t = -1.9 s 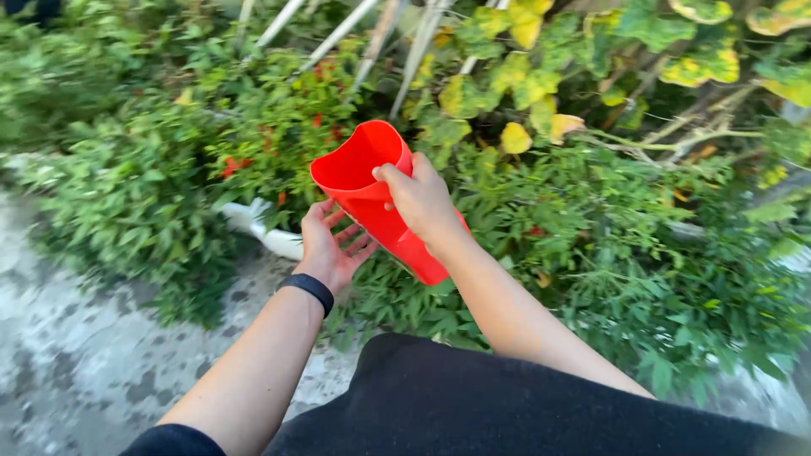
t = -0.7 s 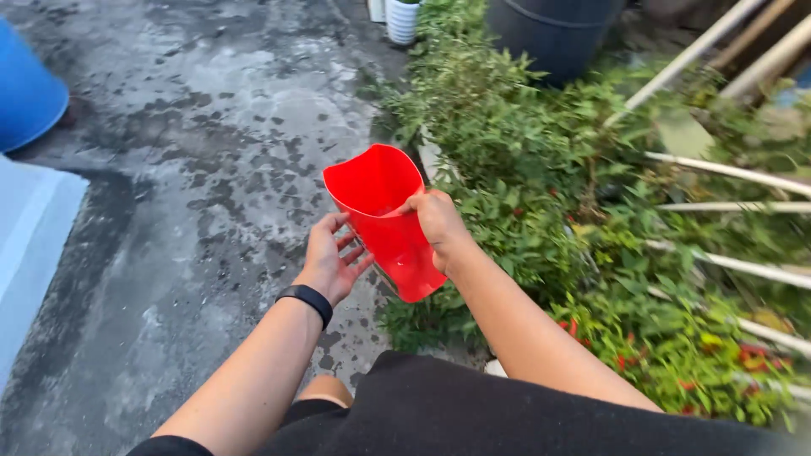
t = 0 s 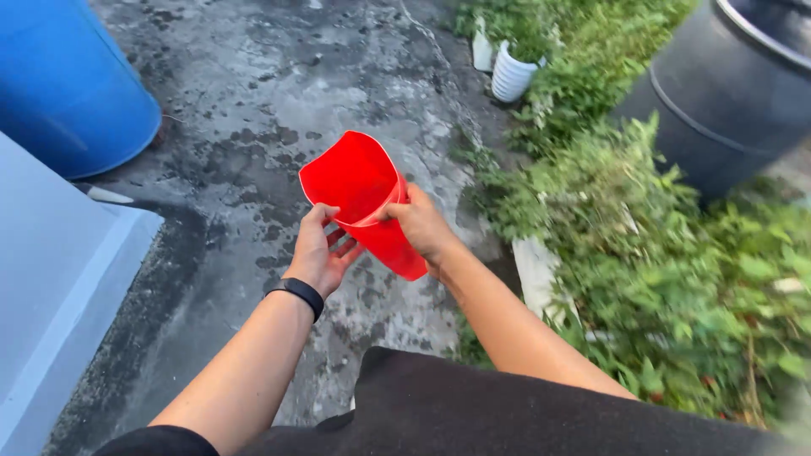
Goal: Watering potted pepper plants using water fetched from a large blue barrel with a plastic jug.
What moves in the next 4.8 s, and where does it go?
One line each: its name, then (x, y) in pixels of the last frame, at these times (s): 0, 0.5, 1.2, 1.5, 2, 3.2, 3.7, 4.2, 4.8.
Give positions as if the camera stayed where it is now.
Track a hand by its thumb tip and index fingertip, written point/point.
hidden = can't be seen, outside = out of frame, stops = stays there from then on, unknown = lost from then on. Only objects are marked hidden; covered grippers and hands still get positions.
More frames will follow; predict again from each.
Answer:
red cut-open plastic detergent jug: (364, 205) (257, 46) outside outside outside outside outside outside outside
left hand: (334, 206)/(341, 208) (226, 48)/(233, 53) outside outside outside outside outside outside outside
right hand: (386, 213)/(383, 196) (267, 38)/(263, 48) outside outside outside outside outside outside outside

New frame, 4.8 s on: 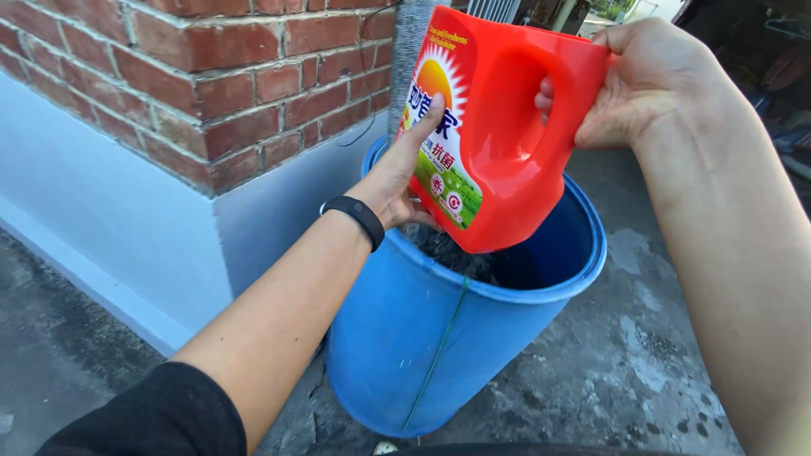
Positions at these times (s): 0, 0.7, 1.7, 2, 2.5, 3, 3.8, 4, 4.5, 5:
red cut-open plastic detergent jug: (494, 127) (416, 128) hidden hidden hidden hidden hidden hidden hidden hidden
left hand: (438, 97)/(462, 128) (438, 145)/(341, 192) unknown
right hand: (588, 39)/(559, 40) (449, 58)/(417, 51) unknown

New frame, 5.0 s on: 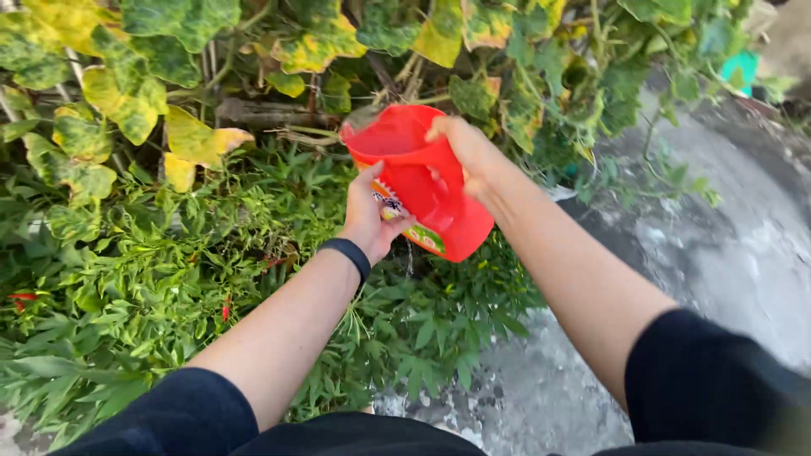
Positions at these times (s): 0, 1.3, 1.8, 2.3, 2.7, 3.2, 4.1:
red cut-open plastic detergent jug: (421, 181) (433, 149) (419, 128) (451, 185) (498, 236) (533, 175) (521, 180)
left hand: (374, 163)/(390, 167) (418, 151)/(408, 134) (413, 159)/(409, 141) (426, 180)/(422, 168) (463, 224)/(463, 219) (460, 218)/(456, 205) (437, 244)/(439, 245)
right hand: (431, 132)/(427, 136) (419, 67)/(420, 90) (361, 70)/(397, 90) (460, 111)/(451, 131) (470, 160)/(473, 178) (471, 120)/(504, 113) (446, 222)/(464, 185)

